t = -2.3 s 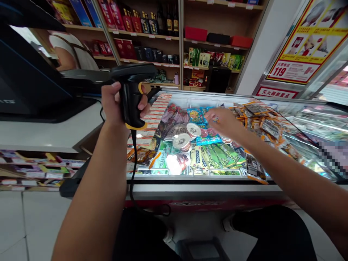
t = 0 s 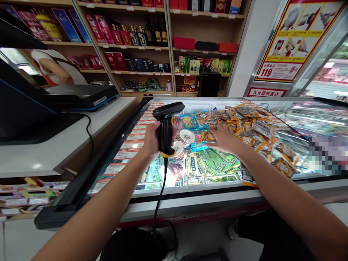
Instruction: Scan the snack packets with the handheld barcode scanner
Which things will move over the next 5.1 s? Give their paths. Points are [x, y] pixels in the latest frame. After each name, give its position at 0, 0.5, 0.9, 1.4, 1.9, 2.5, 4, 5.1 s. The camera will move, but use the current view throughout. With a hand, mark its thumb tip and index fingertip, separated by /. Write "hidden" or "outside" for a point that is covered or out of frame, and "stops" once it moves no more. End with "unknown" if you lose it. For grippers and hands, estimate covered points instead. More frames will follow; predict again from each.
black and yellow barcode scanner: [166, 127] [174, 126] [197, 129] [262, 85] [258, 104] [239, 132] [253, 114] [241, 131]
orange-edged snack packet: hidden hidden hidden [209, 139] [207, 125] [192, 119] hidden [165, 138]
left hand: [162, 121]/[174, 127] [180, 122]/[177, 123] [182, 122]/[193, 127] [197, 145]/[198, 132] [206, 130]/[206, 128] [195, 122]/[191, 116] [183, 126]/[178, 115] [221, 160]/[209, 140]
right hand: [204, 143]/[208, 132] [204, 125]/[196, 131] [196, 136]/[194, 135] [262, 88]/[255, 89] [258, 105]/[247, 102] [234, 129]/[233, 137] [252, 105]/[246, 111] [233, 125]/[233, 134]

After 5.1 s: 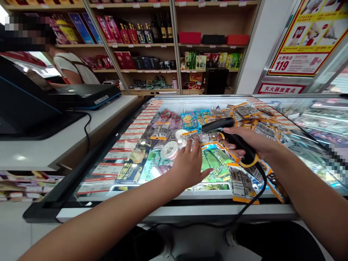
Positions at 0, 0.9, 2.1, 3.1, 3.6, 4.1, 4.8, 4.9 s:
black and yellow barcode scanner: [233, 138] [227, 141] [230, 139] [241, 126] [239, 136] [233, 139] [234, 139] [237, 136]
orange-edged snack packet: [190, 137] [190, 140] [161, 139] stops
orange-edged snack packet: hidden hidden [200, 141] [171, 136] stops
orange-edged snack packet: [243, 184] [243, 184] [243, 184] [243, 183] [214, 156] [202, 143] [192, 142] [183, 139]
left hand: [212, 168]/[201, 145] [214, 169]/[201, 145] [216, 178]/[210, 150] [231, 208]/[243, 192] [218, 179]/[208, 162] [209, 171]/[199, 150] [205, 163]/[188, 155] [197, 155]/[181, 153]
right hand: [223, 130]/[224, 141] [217, 132]/[221, 144] [220, 130]/[223, 143] [235, 115]/[231, 124] [229, 125]/[234, 139] [223, 131]/[231, 145] [224, 130]/[230, 143] [227, 126]/[231, 138]

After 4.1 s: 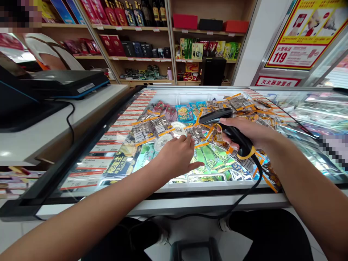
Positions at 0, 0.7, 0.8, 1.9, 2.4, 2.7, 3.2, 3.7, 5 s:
black and yellow barcode scanner: [229, 130] [230, 129] [234, 126] [244, 112] [235, 124] [229, 132] [226, 136] [240, 117] [215, 130]
orange-edged snack packet: [197, 135] [186, 133] [177, 130] [173, 128] stops
orange-edged snack packet: hidden hidden hidden [195, 128] [197, 137] [196, 140] [196, 142] [166, 124] [168, 128]
left hand: [203, 164]/[193, 142] [199, 155]/[182, 148] [191, 147]/[174, 146] [194, 147]/[194, 133] [208, 168]/[210, 146] [208, 184]/[205, 153] [208, 183]/[206, 152] [188, 146]/[178, 134] [212, 172]/[212, 150]
right hand: [219, 121]/[227, 136] [220, 119]/[226, 134] [223, 116]/[227, 129] [239, 99]/[232, 111] [226, 113]/[227, 126] [218, 122]/[225, 139] [216, 129]/[220, 143] [232, 105]/[229, 115] [209, 121]/[206, 128]

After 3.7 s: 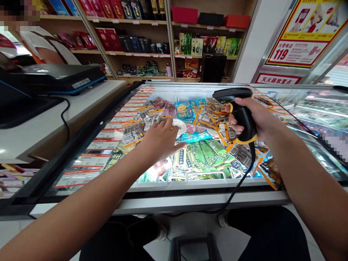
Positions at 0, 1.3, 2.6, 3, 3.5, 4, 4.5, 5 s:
black and yellow barcode scanner: [241, 114] [215, 127] [228, 127] [227, 129] [231, 122] [229, 124] [225, 133] [223, 132]
orange-edged snack packet: hidden [202, 133] [182, 136] [168, 130] [163, 129] [155, 127] stops
orange-edged snack packet: hidden hidden [195, 119] [195, 119] [195, 119] [191, 120] [197, 135] [196, 135]
left hand: [187, 143]/[176, 132] [211, 170]/[212, 148] [179, 129]/[175, 117] [162, 123]/[159, 113] [174, 124]/[176, 107] [195, 143]/[192, 130] [203, 170]/[196, 148] [202, 170]/[197, 147]
right hand: [234, 101]/[230, 111] [209, 117]/[206, 125] [220, 109]/[219, 126] [219, 110]/[218, 126] [226, 103]/[223, 122] [223, 105]/[219, 123] [213, 116]/[214, 134] [213, 115]/[213, 133]

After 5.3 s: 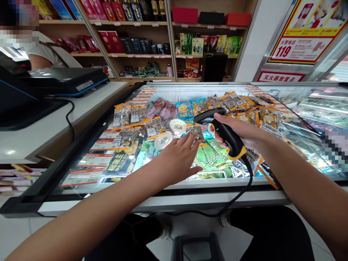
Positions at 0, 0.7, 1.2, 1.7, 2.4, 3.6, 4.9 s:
black and yellow barcode scanner: [222, 130] [234, 113] [233, 113] [234, 113] [229, 130] [237, 111] [230, 132]
orange-edged snack packet: [195, 134] [173, 128] [160, 125] [160, 125] hidden hidden hidden
orange-edged snack packet: hidden hidden hidden [196, 126] [187, 132] hidden hidden
left hand: [204, 167]/[199, 143] [185, 128]/[179, 117] [199, 134]/[198, 124] [197, 136]/[201, 126] [191, 134]/[193, 129] [178, 132]/[174, 123] [189, 137]/[191, 126]
right hand: [213, 112]/[213, 130] [234, 92]/[220, 111] [233, 93]/[221, 111] [234, 92]/[220, 110] [219, 115]/[222, 131] [231, 102]/[232, 114] [219, 116]/[220, 132]

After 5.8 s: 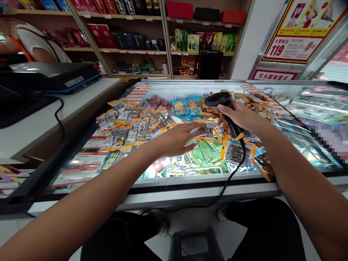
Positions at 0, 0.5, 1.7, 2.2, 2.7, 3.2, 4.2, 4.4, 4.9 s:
black and yellow barcode scanner: [226, 114] [225, 125] [223, 119] [222, 123] [225, 123] [222, 134] [221, 123] [216, 124] [225, 111]
orange-edged snack packet: [208, 130] [185, 121] [170, 112] [170, 112] hidden hidden hidden hidden hidden
orange-edged snack packet: hidden hidden [216, 144] [212, 148] [186, 129] [186, 125] [165, 113] hidden hidden
orange-edged snack packet: hidden hidden hidden hidden [211, 136] [211, 136] [211, 136] [211, 136] [193, 131]
left hand: [195, 145]/[208, 133] [187, 143]/[192, 127] [206, 157]/[220, 149] [203, 158]/[203, 157] [185, 140]/[189, 131] [187, 134]/[189, 125] [174, 125]/[173, 118] [190, 137]/[195, 124] [186, 126]/[187, 117]
right hand: [218, 107]/[217, 117] [215, 112]/[217, 129] [218, 101]/[213, 121] [214, 111]/[211, 125] [216, 115]/[219, 129] [210, 124]/[212, 136] [212, 115]/[215, 127] [211, 115]/[209, 125] [226, 93]/[213, 108]

